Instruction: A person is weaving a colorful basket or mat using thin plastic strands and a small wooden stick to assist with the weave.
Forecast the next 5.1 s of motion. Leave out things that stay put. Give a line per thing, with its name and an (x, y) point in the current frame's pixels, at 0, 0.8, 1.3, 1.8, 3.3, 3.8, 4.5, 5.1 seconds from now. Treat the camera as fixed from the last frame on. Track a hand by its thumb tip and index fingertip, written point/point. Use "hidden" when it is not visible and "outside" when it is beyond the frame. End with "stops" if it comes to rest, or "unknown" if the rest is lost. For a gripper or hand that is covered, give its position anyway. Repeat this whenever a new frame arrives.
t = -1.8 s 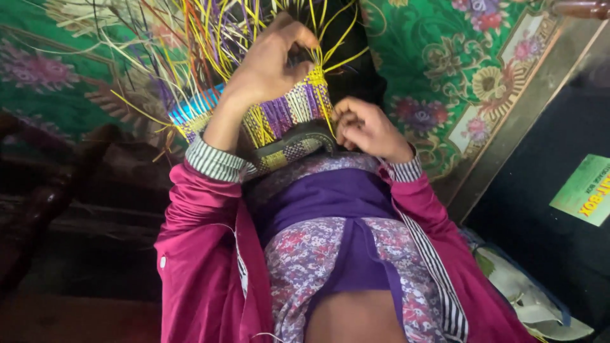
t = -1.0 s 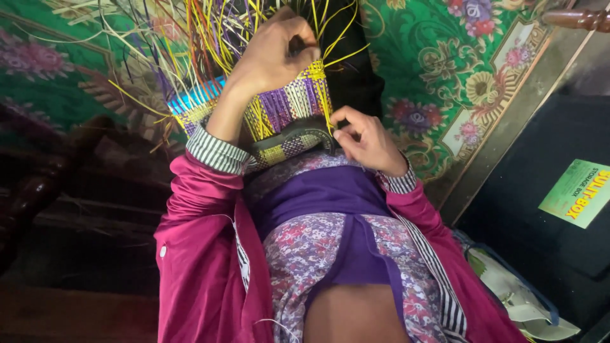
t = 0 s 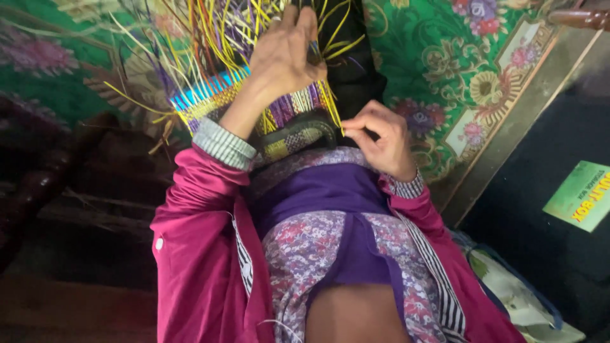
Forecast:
colorful woven basket: (259, 103) (265, 97) (258, 102) (257, 103) (271, 82) (282, 88) (293, 88) (297, 87)
left hand: (320, 68)/(310, 39) (310, 30)/(316, 25) (301, 28)/(310, 26) (307, 34)/(315, 34) (258, 44)/(244, 34) (263, 34)/(255, 39) (317, 6)/(313, 19) (278, 30)/(273, 33)
right hand: (343, 126)/(342, 125) (338, 70)/(336, 66) (323, 54)/(322, 54) (323, 56)/(323, 57) (310, 58)/(304, 43) (306, 63)/(302, 58) (326, 64)/(308, 45) (318, 73)/(301, 59)

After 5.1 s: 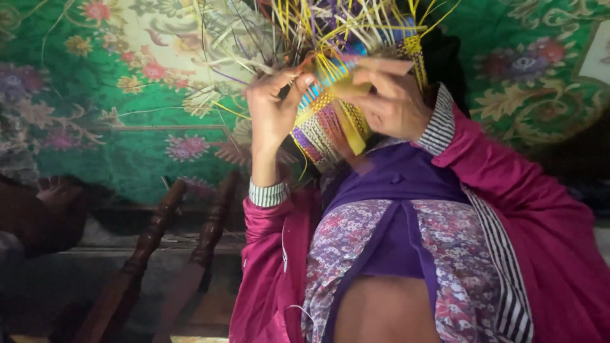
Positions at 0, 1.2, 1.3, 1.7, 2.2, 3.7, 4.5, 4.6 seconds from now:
colorful woven basket: (343, 110) (330, 119) (330, 114) (333, 109) (345, 114) (340, 120) stops
knife with curved dark handle: hidden hidden hidden hidden hidden (393, 117) (345, 66) (342, 69)
long yellow strand: hidden hidden hidden hidden hidden (237, 97) (244, 68) (235, 70)
left hand: (311, 76)/(310, 77) (329, 65)/(329, 51) (317, 62)/(321, 52) outside/(270, 5) (228, 58)/(216, 55) (226, 117)/(228, 114) (184, 112)/(186, 115) (168, 112)/(157, 112)
right hand: (358, 90)/(338, 88) (339, 98)/(342, 70) (339, 91)/(339, 69) (330, 88)/(339, 62) (338, 92)/(342, 64) (352, 96)/(346, 110) outside/(319, 45) (311, 9)/(310, 49)

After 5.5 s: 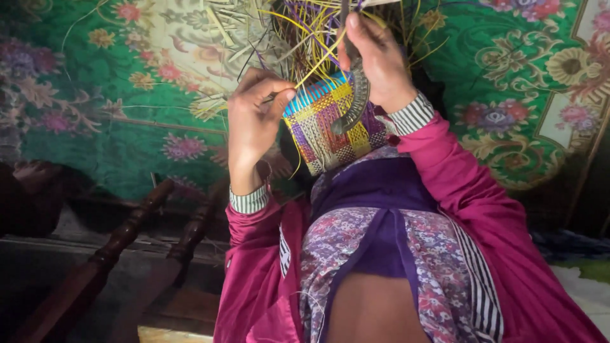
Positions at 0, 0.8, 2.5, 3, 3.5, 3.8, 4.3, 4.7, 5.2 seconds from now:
knife with curved dark handle: (357, 81) (378, 82) hidden outside outside (444, 17) (411, 29) (438, 24) (464, 18)
long yellow strand: (319, 62) (321, 38) outside (218, 1) outside (248, 38) (262, 50) outside (212, 63)
left hand: (292, 88)/(293, 88) (289, 50)/(292, 42) (174, 30)/(173, 26) (62, 77)/(63, 84) (109, 31)/(120, 36) outside outside (241, 19)/(252, 37) (181, 22)/(194, 21)
right hand: (351, 19)/(342, 48) (378, 12)/(377, 54) unknown

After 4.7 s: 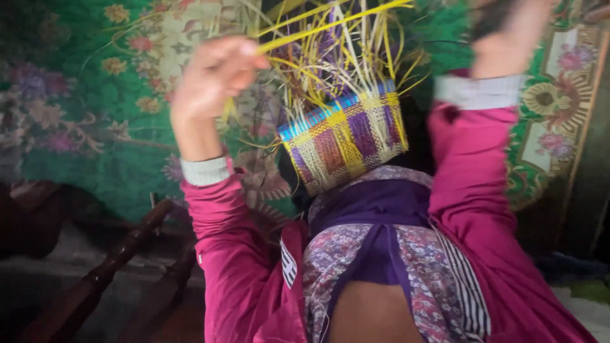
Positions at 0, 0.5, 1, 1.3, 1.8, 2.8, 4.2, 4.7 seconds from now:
knife with curved dark handle: (423, 56) (447, 53) (356, 127) (336, 125) (340, 130) (350, 159) (344, 126) (410, 122)
long yellow strand: (319, 29) (227, 85) (269, 58) (283, 57) (294, 65) (295, 69) (282, 73) (343, 99)
left hand: (255, 47)/(264, 63) (202, 49)/(214, 49) (267, 57)/(273, 50) (285, 56)/(283, 50) (291, 59)/(296, 59) (295, 82)/(293, 72) (279, 97)/(276, 99) (283, 132)/(278, 136)

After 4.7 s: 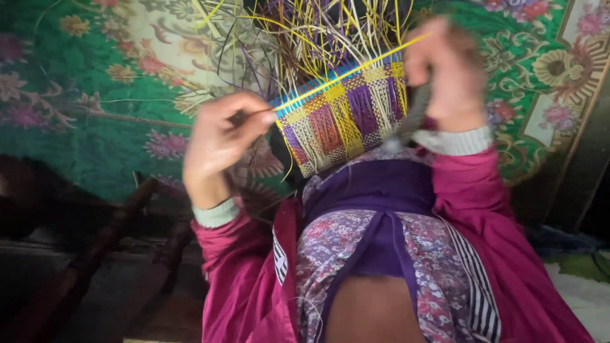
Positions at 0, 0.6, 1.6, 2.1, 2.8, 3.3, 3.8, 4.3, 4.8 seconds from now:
colorful woven basket: (343, 114) (343, 114) (343, 114) (343, 114) (333, 118) (338, 113) (331, 118) (344, 112) (342, 112)
knife with curved dark handle: (417, 103) (357, 160) stops
long yellow strand: (343, 78) (354, 120) (281, 59) (333, 106) (310, 103) (305, 103) (293, 111) (295, 112) (288, 114)
left hand: (274, 118)/(268, 122) (350, 142)/(348, 99) (114, 90)/(115, 84) (326, 112)/(319, 106) (270, 116)/(269, 108) (276, 124)/(266, 109) (278, 120)/(265, 110) (279, 118)/(274, 115) (281, 114)/(277, 114)
right hand: (430, 28)/(426, 60) (363, 110)/(371, 108) (608, 33)/(601, 12) (366, 104)/(361, 82) (320, 194)/(330, 160) (299, 145)/(304, 136) (289, 96)/(288, 95) (306, 106)/(305, 108) (293, 110)/(301, 119)

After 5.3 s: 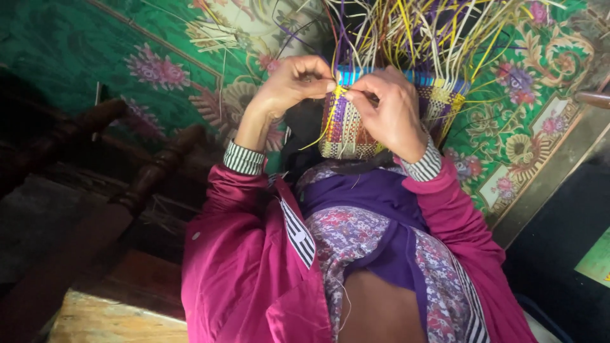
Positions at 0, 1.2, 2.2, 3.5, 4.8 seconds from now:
long yellow strand: (343, 91) (348, 93) (375, 93) (360, 86) (362, 82)
left hand: (338, 86)/(331, 84) (339, 98)/(334, 97) (347, 92)/(334, 86) (350, 80)/(343, 83) (351, 72)/(346, 82)
right hand: (346, 89)/(354, 97) (353, 94)/(357, 91) (435, 94)/(418, 74) (367, 85)/(381, 86) (367, 76)/(383, 78)

